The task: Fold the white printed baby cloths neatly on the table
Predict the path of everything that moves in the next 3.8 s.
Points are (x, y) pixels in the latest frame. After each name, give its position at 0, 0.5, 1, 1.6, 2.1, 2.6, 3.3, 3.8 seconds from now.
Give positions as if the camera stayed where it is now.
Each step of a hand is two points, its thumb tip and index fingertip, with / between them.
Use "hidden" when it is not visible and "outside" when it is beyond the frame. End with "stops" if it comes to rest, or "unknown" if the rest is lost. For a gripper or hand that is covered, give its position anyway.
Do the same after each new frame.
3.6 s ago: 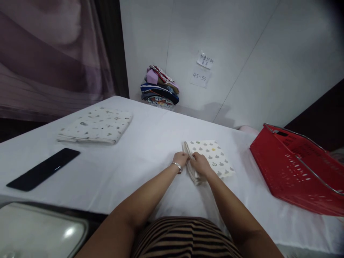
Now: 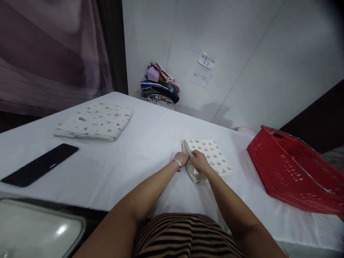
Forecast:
left hand: (189, 158)/(188, 161) (188, 158)/(187, 161) (190, 153)/(187, 159) (189, 152)/(185, 155) (185, 142)/(183, 144) (200, 151)/(196, 145) stops
right hand: (192, 158)/(190, 155) (191, 159)/(191, 156) (190, 160)/(188, 161) (190, 177)/(188, 164) (188, 178)/(187, 165) (187, 181)/(187, 165) (217, 165)/(221, 159) (203, 145)/(206, 139)

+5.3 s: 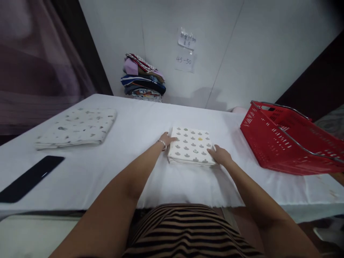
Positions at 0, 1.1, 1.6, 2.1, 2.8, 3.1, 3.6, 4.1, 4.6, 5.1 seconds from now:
left hand: (176, 138)/(168, 131) (172, 157)/(168, 161) (170, 156)/(168, 163) (170, 156)/(167, 164) (170, 155)/(168, 163) (173, 156)/(171, 154) (181, 161)/(182, 160) (187, 159)/(186, 159) stops

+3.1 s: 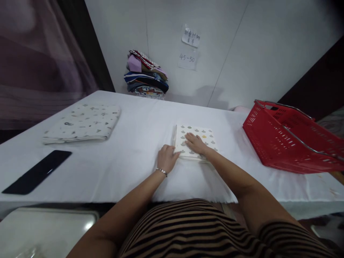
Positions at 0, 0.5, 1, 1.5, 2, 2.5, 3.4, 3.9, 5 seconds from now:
left hand: (179, 153)/(176, 151) (187, 158)/(187, 157) (192, 156)/(191, 156) (190, 158)/(190, 160) (192, 156)/(190, 157) (186, 154)/(188, 149) (200, 160)/(200, 148) (200, 164)/(200, 149) (195, 141)/(194, 134)
right hand: (185, 142)/(184, 136) (185, 145)/(184, 137) (186, 145)/(184, 138) (182, 144)/(182, 136) (176, 142)/(176, 134) (174, 138)/(174, 130) (189, 134)/(190, 127) (191, 134)/(193, 127) (195, 146)/(196, 138)

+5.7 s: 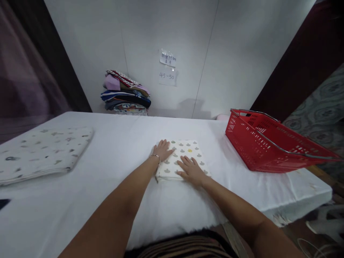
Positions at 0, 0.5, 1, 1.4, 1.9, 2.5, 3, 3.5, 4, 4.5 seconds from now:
left hand: (173, 150)/(169, 143) (164, 157)/(157, 156) (169, 159)/(160, 156) (163, 172)/(162, 171) (162, 178)/(164, 177) (166, 157)/(164, 159) (166, 147)/(162, 149) (162, 145)/(160, 147) (173, 155)/(173, 149) (181, 164)/(177, 154)
right hand: (179, 172)/(178, 162) (197, 153)/(203, 147) (198, 153)/(202, 146) (172, 179)/(171, 174) (168, 182)/(166, 177) (165, 182)/(163, 177) (164, 181)/(164, 180) (163, 182)/(164, 181) (165, 184)/(161, 179) (192, 161)/(191, 154)

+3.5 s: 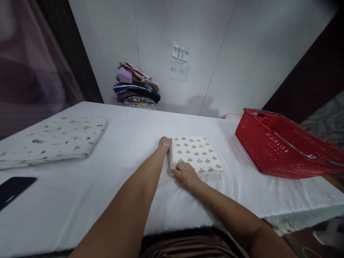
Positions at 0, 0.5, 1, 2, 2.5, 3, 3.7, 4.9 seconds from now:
white cloth with gray and yellow duck print: (195, 153) (194, 155) (191, 153) (194, 154) (193, 155) (179, 157) (180, 160) (179, 157)
left hand: (171, 140)/(169, 142) (183, 150)/(182, 144) (190, 160)/(186, 149) (175, 152)/(168, 145) (177, 154)/(167, 149) (161, 153)/(152, 147) (150, 171)/(149, 164) (156, 168)/(156, 163)
right hand: (173, 175)/(173, 175) (175, 178)/(171, 172) (201, 158)/(201, 151) (209, 150)/(209, 154) (208, 151)/(207, 154) (196, 159)/(196, 157) (163, 177)/(161, 168) (171, 167)/(168, 164)

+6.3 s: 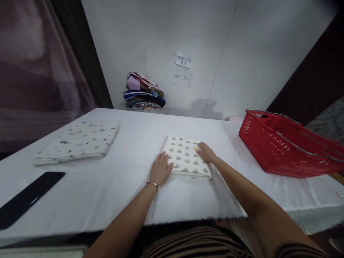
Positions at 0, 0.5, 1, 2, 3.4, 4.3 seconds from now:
white cloth with gray and yellow duck print: (187, 156) (186, 155) (198, 153) stops
left hand: (172, 163)/(169, 156) (172, 174)/(175, 161) (190, 187)/(196, 175) (172, 146)/(174, 141) (172, 144)/(174, 143) (177, 156)/(175, 153)
right hand: (196, 150)/(197, 144) (202, 159)/(208, 152) (215, 149)/(215, 143) (180, 169)/(179, 156) (183, 171)/(179, 158) (185, 164)/(183, 152)

